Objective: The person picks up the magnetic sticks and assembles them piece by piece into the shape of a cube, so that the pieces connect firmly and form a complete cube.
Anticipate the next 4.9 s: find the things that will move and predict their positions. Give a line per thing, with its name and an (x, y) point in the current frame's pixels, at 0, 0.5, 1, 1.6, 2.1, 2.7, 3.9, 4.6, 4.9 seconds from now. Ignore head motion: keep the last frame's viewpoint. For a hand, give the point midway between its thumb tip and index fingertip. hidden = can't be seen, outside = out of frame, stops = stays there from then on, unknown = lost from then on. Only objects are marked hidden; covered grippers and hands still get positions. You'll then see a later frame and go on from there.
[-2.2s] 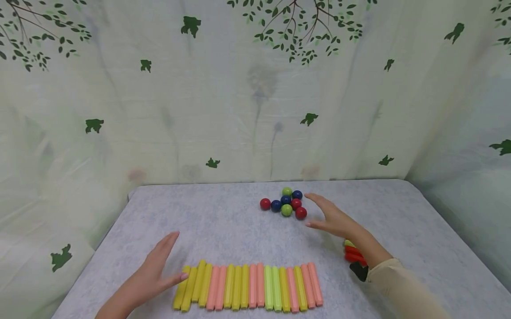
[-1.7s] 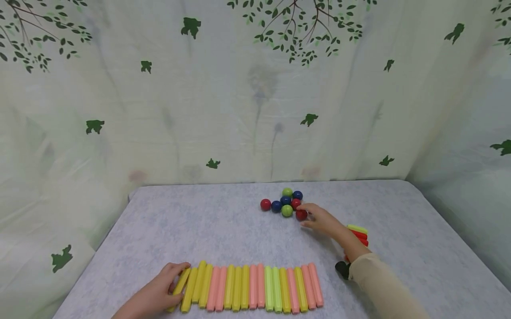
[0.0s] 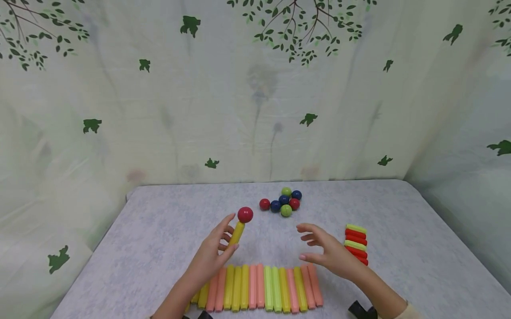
long yellow magnetic stick: (236, 236) (236, 240) (237, 242) (242, 245) (239, 259) (230, 254) stops
red magnetic ball: (245, 214) (241, 215) (241, 217) (245, 220) (238, 229) (225, 223) stops
long pink magnetic stick: (315, 284) (316, 280) (298, 237) (271, 221) (265, 226) (252, 217) stops
long pink magnetic stick: (307, 287) (307, 287) (307, 287) (307, 287) (307, 287) (307, 287) (307, 287) (308, 287) (307, 267)
left hand: (230, 230) (230, 229) (230, 231) (235, 233) (245, 224) (231, 219) stops
right hand: (288, 240) (301, 274) (286, 236) (260, 221) (255, 225) (274, 210) (277, 213) (293, 273) (291, 257)

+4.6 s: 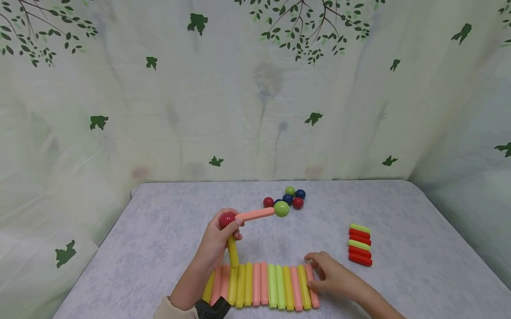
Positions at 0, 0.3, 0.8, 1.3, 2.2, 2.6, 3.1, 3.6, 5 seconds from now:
long yellow magnetic stick: (233, 251) (233, 251) (239, 250) (261, 249) (270, 243) (269, 242) (270, 240) (270, 240) (256, 248)
red magnetic ball: (228, 220) (228, 220) (231, 222) (245, 233) (247, 242) (247, 242) (248, 242) (248, 241) (233, 245)
long pink magnetic stick: (255, 214) (255, 215) (258, 213) (261, 212) (250, 219) (248, 223) (247, 223) (248, 223) (237, 230)
green magnetic ball: (281, 208) (281, 208) (283, 206) (279, 193) (252, 197) (251, 198) (249, 197) (249, 196) (243, 210)
long pink magnetic stick: (312, 285) (311, 265) (295, 226) (292, 207) (272, 202) (271, 199) (267, 194) (268, 192) (261, 212)
red magnetic ball: (298, 203) (298, 203) (298, 203) hidden hidden hidden (298, 204) (295, 192) (279, 215)
left hand: (233, 217) (233, 217) (236, 217) (242, 220) (241, 223) (254, 198) (252, 196) (252, 196) (239, 213)
right hand: (296, 271) (295, 256) (281, 221) (281, 206) (262, 202) (261, 199) (285, 194) (285, 191) (274, 211)

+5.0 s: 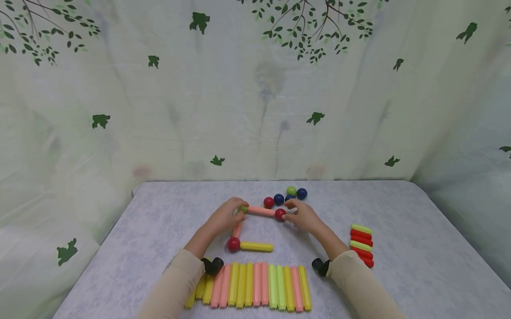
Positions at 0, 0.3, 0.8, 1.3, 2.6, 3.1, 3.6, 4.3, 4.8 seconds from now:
long yellow magnetic stick: (256, 247) (258, 247) (258, 248) (261, 242) (261, 247) (261, 249) (262, 251) (283, 248) (283, 249)
red magnetic ball: (234, 245) hidden hidden hidden hidden (240, 248) (241, 247) (260, 247) (260, 248)
long pink magnetic stick: (238, 229) (239, 220) (239, 220) (239, 220) (240, 229) (240, 229) (242, 229) (260, 226) (260, 227)
green magnetic ball: (244, 209) (242, 208) (242, 208) (242, 208) (241, 210) (241, 210) (243, 211) (260, 209) (260, 209)
long pink magnetic stick: (262, 212) (261, 212) (261, 212) (261, 212) (261, 212) (261, 212) (263, 212) (279, 210) (281, 210)
red magnetic ball: (280, 214) (280, 214) (280, 214) (280, 214) (280, 214) (279, 212) (282, 212) (299, 209) (299, 210)
blue magnetic ball: (289, 198) (289, 198) (289, 202) (289, 220) (284, 247) (284, 250) (286, 252) (306, 248) (306, 250)
long yellow magnetic stick: (305, 288) (305, 288) (305, 288) (305, 288) (304, 250) (286, 227) (284, 231) (303, 229) (303, 227)
left hand: (240, 213) (245, 245) (246, 248) (249, 243) (241, 234) (235, 235) (236, 236) (254, 236) (226, 235)
right hand: (275, 211) (285, 209) (281, 204) (278, 218) (290, 237) (277, 212) (274, 214) (291, 212) (316, 215)

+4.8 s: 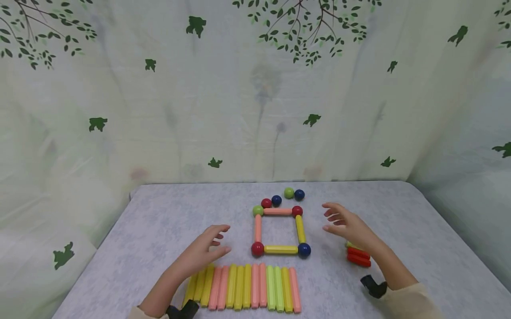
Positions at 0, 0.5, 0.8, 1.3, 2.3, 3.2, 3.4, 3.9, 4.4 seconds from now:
long yellow magnetic stick: (190, 290) (191, 287) (187, 296) (196, 258) (270, 219) (271, 217) (271, 218) (270, 223) (272, 225)
short red magnetic stick: (359, 261) (358, 261) (355, 264) (324, 234) (293, 236) stops
left hand: (224, 237) (193, 274) (190, 283) (192, 244) (260, 212) (254, 219) (254, 225) (253, 228) (239, 226)
right hand: (313, 216) (345, 263) (342, 266) (310, 234) (280, 238) (267, 220) (266, 222) (266, 226) (279, 218)

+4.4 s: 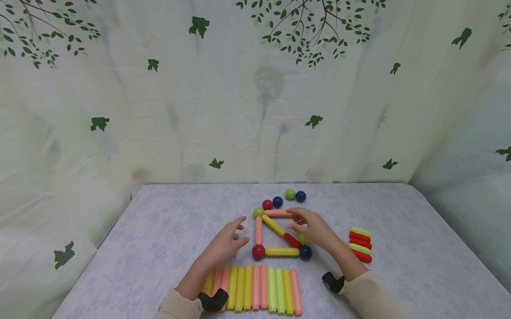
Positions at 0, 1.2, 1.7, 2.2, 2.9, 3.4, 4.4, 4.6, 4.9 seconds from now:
long yellow magnetic stick: hidden (221, 245) (257, 236) (260, 237) (260, 240) (260, 240) (257, 244) stops
blue magnetic ball: (300, 197) (300, 197) (301, 193) (265, 217) (261, 221) (258, 221) stops
long pink magnetic stick: (296, 292) (296, 292) (296, 292) (296, 292) (296, 292) (303, 289) (285, 224) stops
left hand: (240, 227) (215, 239) (255, 229) (253, 222) (256, 221) (254, 221) (266, 222) stops
right hand: (280, 219) (294, 193) (290, 193) (259, 216) (282, 263) (294, 285) (278, 224) (287, 211) (288, 190)

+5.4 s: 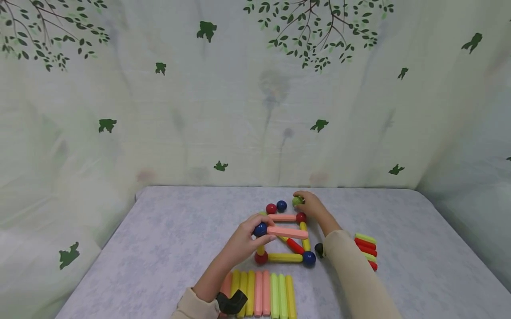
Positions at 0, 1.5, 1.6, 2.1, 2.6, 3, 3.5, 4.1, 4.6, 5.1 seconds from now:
green magnetic ball: (298, 202) (312, 223) (312, 224) stops
long yellow magnetic stick: (291, 297) (291, 298) (296, 297) (312, 248) (311, 245) stops
long yellow magnetic stick: hidden hidden hidden hidden (215, 284) (215, 284) (215, 284) (206, 300) (233, 258) (274, 249)
short red magnetic stick: (367, 264) (367, 264) (367, 264) (367, 264) (367, 264) (367, 264) (364, 263) (355, 265) (308, 260) (299, 256)
left hand: (268, 231) (264, 224) (265, 224) (265, 225) (261, 224) (256, 224) (216, 268) (206, 285) (222, 250) (260, 243)
right hand: (286, 200) (278, 287) (278, 292) (301, 240) (303, 230) (307, 232) (351, 263) (338, 263) (296, 260) (285, 254)

